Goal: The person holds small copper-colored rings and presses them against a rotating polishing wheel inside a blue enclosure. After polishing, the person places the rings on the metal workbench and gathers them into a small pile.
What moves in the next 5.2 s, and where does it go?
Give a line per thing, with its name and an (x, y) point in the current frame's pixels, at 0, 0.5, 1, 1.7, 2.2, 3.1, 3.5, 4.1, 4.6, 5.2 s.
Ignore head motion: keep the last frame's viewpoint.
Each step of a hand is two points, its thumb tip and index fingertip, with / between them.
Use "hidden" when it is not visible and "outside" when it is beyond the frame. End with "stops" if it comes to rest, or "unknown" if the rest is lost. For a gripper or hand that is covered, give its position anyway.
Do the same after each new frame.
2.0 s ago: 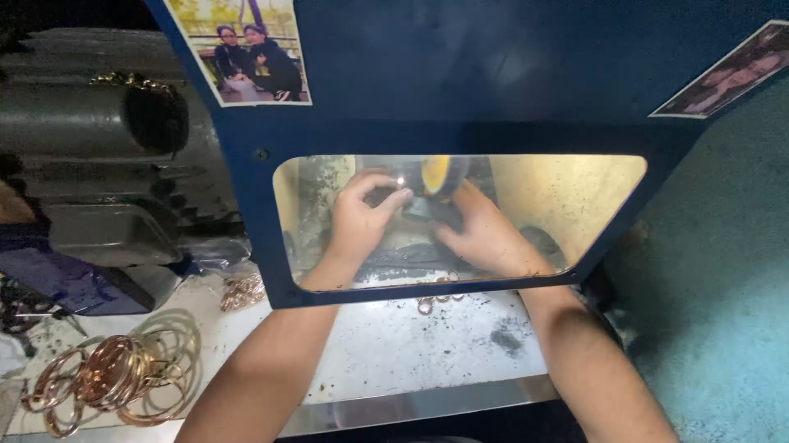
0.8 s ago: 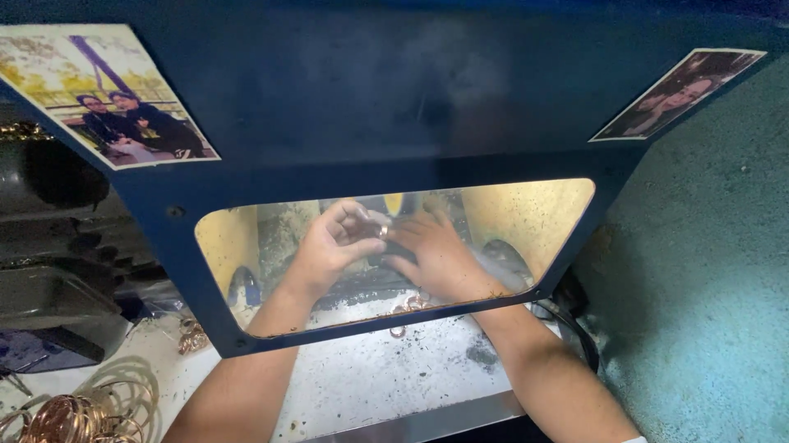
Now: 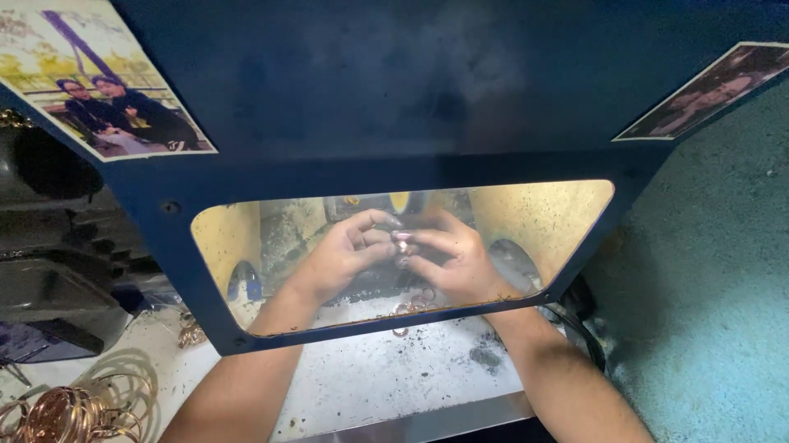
small copper-colored ring: (402, 246) (405, 246) (408, 249) (405, 248) (407, 251) (405, 251) (404, 240) (405, 232) (406, 219) (402, 212)
left hand: (398, 253)/(402, 227) (399, 256)/(403, 227) (403, 258)/(405, 229) (398, 256)/(399, 230) (398, 258)/(400, 231) (397, 253)/(395, 225) (394, 245)/(394, 215) (397, 233)/(393, 212) (405, 226)/(404, 221) (401, 215)/(398, 210)
right hand: (401, 253)/(396, 234) (399, 257)/(405, 233) (396, 260)/(409, 236) (400, 256)/(408, 237) (404, 259)/(417, 240) (405, 255)/(416, 245) (406, 245)/(408, 231) (407, 236)/(410, 224) (397, 225)/(399, 224) (407, 217)/(401, 224)

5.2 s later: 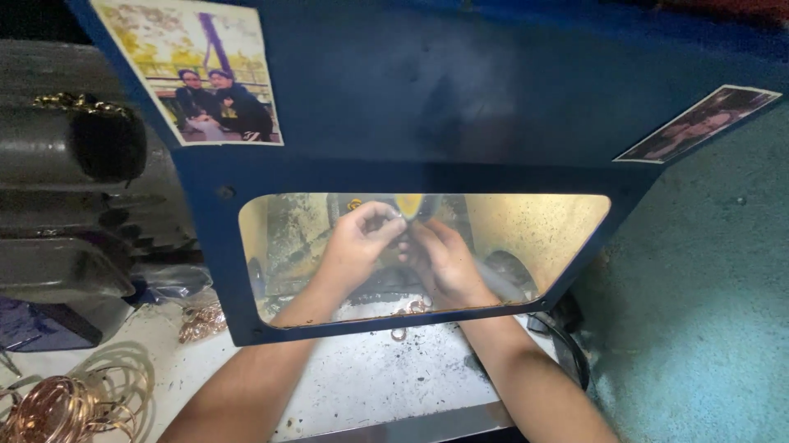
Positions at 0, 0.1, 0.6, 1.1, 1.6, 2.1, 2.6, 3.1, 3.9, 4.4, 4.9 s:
small copper-colored ring: (406, 219) (408, 222) (406, 219) (407, 221) (411, 227) (406, 233) (408, 239) (405, 236) (405, 232) (408, 224) (406, 220)
left hand: (405, 221)/(402, 216) (405, 222)/(403, 215) (405, 222)/(401, 218) (411, 225)/(406, 220) (412, 232)/(417, 228) (407, 238)/(408, 231) (412, 246)/(411, 235) (408, 241)/(403, 226) (410, 239)/(408, 224) (404, 225)/(405, 222) (405, 219)/(408, 217)
right hand: (410, 223)/(404, 230) (413, 221)/(409, 234) (409, 223)/(410, 234) (415, 225)/(415, 236) (408, 236)/(405, 238) (393, 239)/(388, 244) (404, 247)/(403, 243) (408, 245)/(405, 239) (405, 235)/(402, 232) (408, 229)/(405, 228) (406, 223)/(400, 231)

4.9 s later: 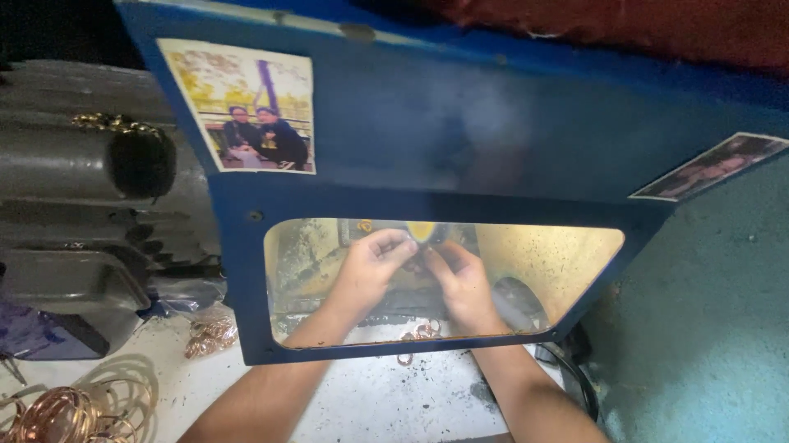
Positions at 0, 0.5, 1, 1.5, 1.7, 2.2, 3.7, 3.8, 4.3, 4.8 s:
small copper-colored ring: (419, 244) (423, 251) (420, 244) (422, 254) (420, 247) (417, 263) (421, 257) (423, 256) (422, 248) (421, 246)
left hand: (418, 242)/(421, 241) (421, 251)/(425, 245) (417, 243)/(426, 243) (422, 251)/(428, 256) (419, 245)/(426, 247) (416, 268)/(418, 264) (420, 262)/(418, 255) (420, 263)/(418, 256) (416, 249)/(418, 246) (413, 246)/(417, 243)
right hand: (419, 247)/(412, 254) (422, 259)/(419, 254) (417, 250)/(415, 255) (410, 263)/(410, 260) (418, 253)/(418, 258) (411, 270)/(407, 276) (424, 259)/(424, 252) (423, 259)/(423, 251) (418, 249)/(416, 247) (419, 247)/(414, 253)

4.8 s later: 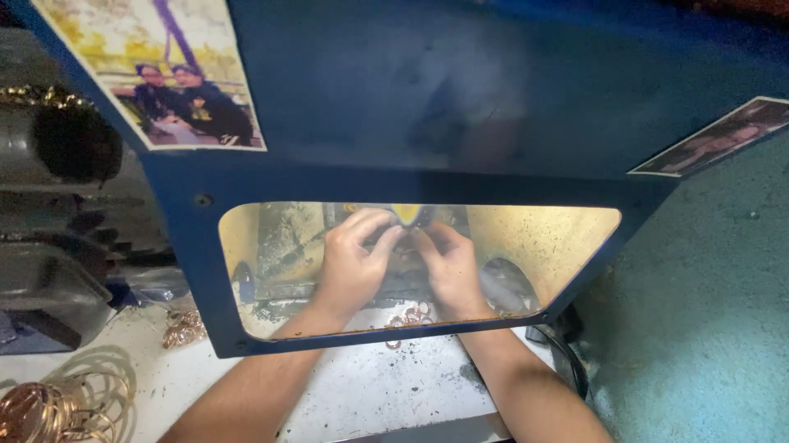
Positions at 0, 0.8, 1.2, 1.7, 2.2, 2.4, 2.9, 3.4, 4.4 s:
small copper-colored ring: (408, 228) (404, 226) (403, 227) (406, 230) (411, 228) (413, 231) (425, 253) (421, 252) (411, 234)
left hand: (399, 227)/(403, 224) (401, 229)/(400, 229) (400, 230)/(399, 227) (405, 232)/(404, 231) (409, 232)/(407, 229) (412, 239)/(408, 231) (421, 261)/(419, 256) (413, 254)/(414, 249) (406, 230)/(411, 232)
right hand: (406, 228)/(400, 235) (390, 224)/(383, 236) (394, 221)/(385, 232) (405, 229)/(392, 242) (409, 223)/(399, 237) (413, 230)/(403, 244) (423, 249)/(417, 244) (423, 250)/(418, 242) (409, 231)/(410, 231)

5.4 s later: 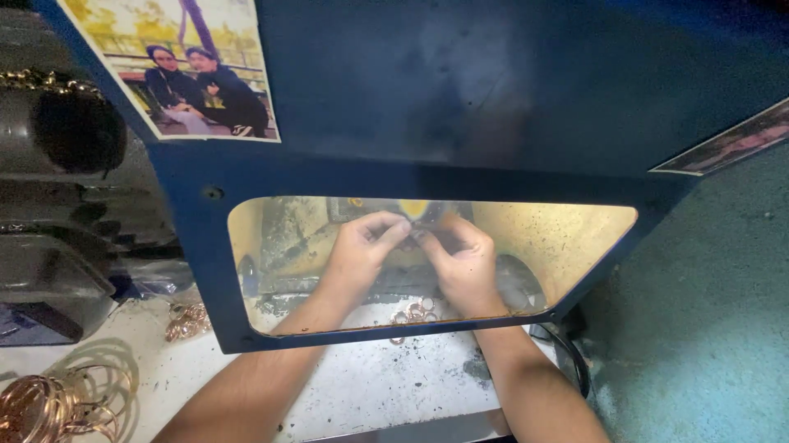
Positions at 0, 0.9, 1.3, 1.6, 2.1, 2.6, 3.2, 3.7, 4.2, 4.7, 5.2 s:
small copper-colored ring: (415, 228) (418, 248) (418, 244) (407, 239) (398, 230) (382, 214) (388, 217) (413, 236) (413, 226) stops
left hand: (410, 224)/(417, 228) (413, 256)/(407, 241) (415, 254)/(410, 241) (410, 253)/(403, 243) (404, 243)/(394, 236) (391, 227)/(384, 218) (392, 231)/(386, 220) (409, 246)/(408, 235) (411, 230)/(413, 226) (409, 229)/(409, 227) (420, 234)/(419, 230)
right hand: (415, 230)/(416, 228) (424, 245)/(419, 240) (421, 240)/(416, 235) (411, 237)/(412, 224) (385, 240)/(397, 229) (397, 233)/(407, 227) (409, 231)/(419, 227) (411, 237)/(420, 236) (414, 222)/(409, 229) (413, 221)/(410, 233) (418, 219)/(417, 235)

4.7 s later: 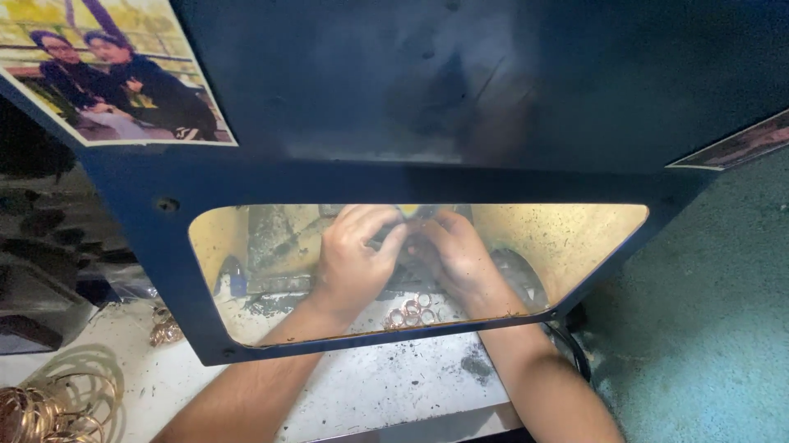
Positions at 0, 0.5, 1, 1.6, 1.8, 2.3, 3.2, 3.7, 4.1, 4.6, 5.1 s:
small copper-colored ring: (408, 220) (411, 222) (416, 233) (417, 245) (417, 239) (402, 227) (409, 228) (402, 212) (408, 219) (406, 227) (402, 214)
left hand: (403, 224)/(403, 222) (415, 230)/(413, 226) (417, 242)/(415, 237) (419, 250)/(417, 249) (416, 247)/(413, 238) (394, 232)/(400, 221) (405, 234)/(402, 221) (400, 217)/(402, 211) (410, 223)/(409, 214) (412, 237)/(405, 223) (405, 220)/(402, 216)
right hand: (407, 215)/(405, 227) (413, 214)/(412, 231) (408, 225)/(403, 245) (420, 242)/(416, 235) (420, 232)/(416, 225) (409, 229)/(407, 238) (408, 230)/(417, 216) (402, 213)/(397, 221) (410, 218)/(403, 221) (413, 227)/(413, 225) (400, 211)/(393, 223)

